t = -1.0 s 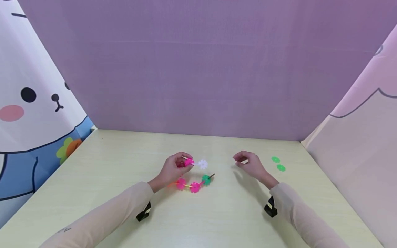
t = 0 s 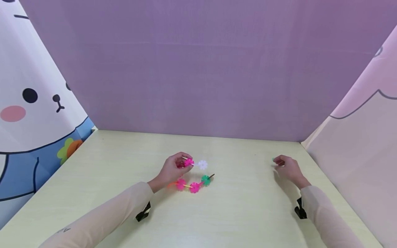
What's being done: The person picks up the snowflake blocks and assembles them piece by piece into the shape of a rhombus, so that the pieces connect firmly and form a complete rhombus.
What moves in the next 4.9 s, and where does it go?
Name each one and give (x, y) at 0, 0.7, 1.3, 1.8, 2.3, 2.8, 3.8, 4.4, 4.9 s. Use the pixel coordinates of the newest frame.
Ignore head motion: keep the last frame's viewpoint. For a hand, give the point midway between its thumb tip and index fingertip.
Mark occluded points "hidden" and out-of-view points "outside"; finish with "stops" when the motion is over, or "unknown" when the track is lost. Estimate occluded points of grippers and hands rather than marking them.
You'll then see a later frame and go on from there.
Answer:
light green snowflake block: (281, 168) (281, 168) (281, 168) (281, 169) (273, 167) (257, 165) (226, 165) (215, 167) (213, 166)
right hand: (274, 165) (280, 169) (281, 169) (282, 167) (273, 164) (258, 164) (226, 165) (215, 167) (213, 168)

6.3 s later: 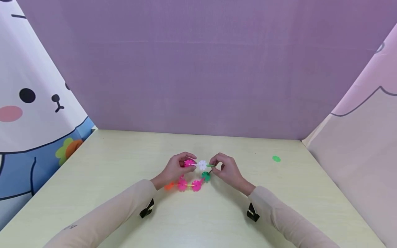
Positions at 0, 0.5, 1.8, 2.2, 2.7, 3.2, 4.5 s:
right hand: (210, 167) (209, 167) (207, 167) (207, 167) (209, 166) (229, 162) (273, 160)

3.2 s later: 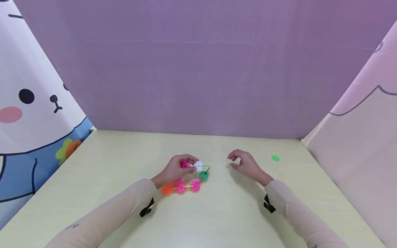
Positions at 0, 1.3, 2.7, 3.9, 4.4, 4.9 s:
light green snowflake block: (275, 158) (277, 159) (276, 160) (258, 162) (240, 166) (226, 167)
right hand: (229, 162) (273, 160) (275, 159) (258, 159) (241, 163) (227, 164)

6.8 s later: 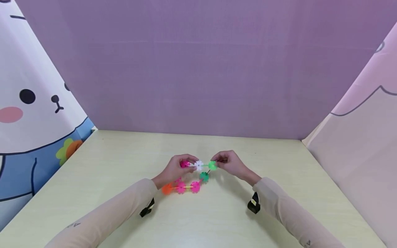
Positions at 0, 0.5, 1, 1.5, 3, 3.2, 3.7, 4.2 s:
light green snowflake block: (205, 165) (205, 166) (205, 165) (203, 164) (203, 159) stops
light green snowflake block: (212, 165) (211, 166) (211, 164) (209, 163) (209, 157) (208, 156) stops

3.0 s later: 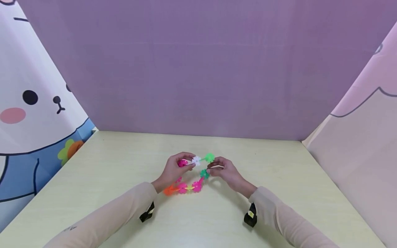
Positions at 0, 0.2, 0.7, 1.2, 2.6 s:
multicolored snowflake block assembly: (189, 176) (189, 175) (190, 174) (191, 173) (196, 171)
light green snowflake block: (203, 159) (203, 158) (203, 156) (204, 156) (203, 151)
light green snowflake block: (210, 158) (209, 156) (209, 154) (210, 154) (209, 147)
right hand: (208, 167) (207, 166) (206, 162) (206, 161) (205, 150)

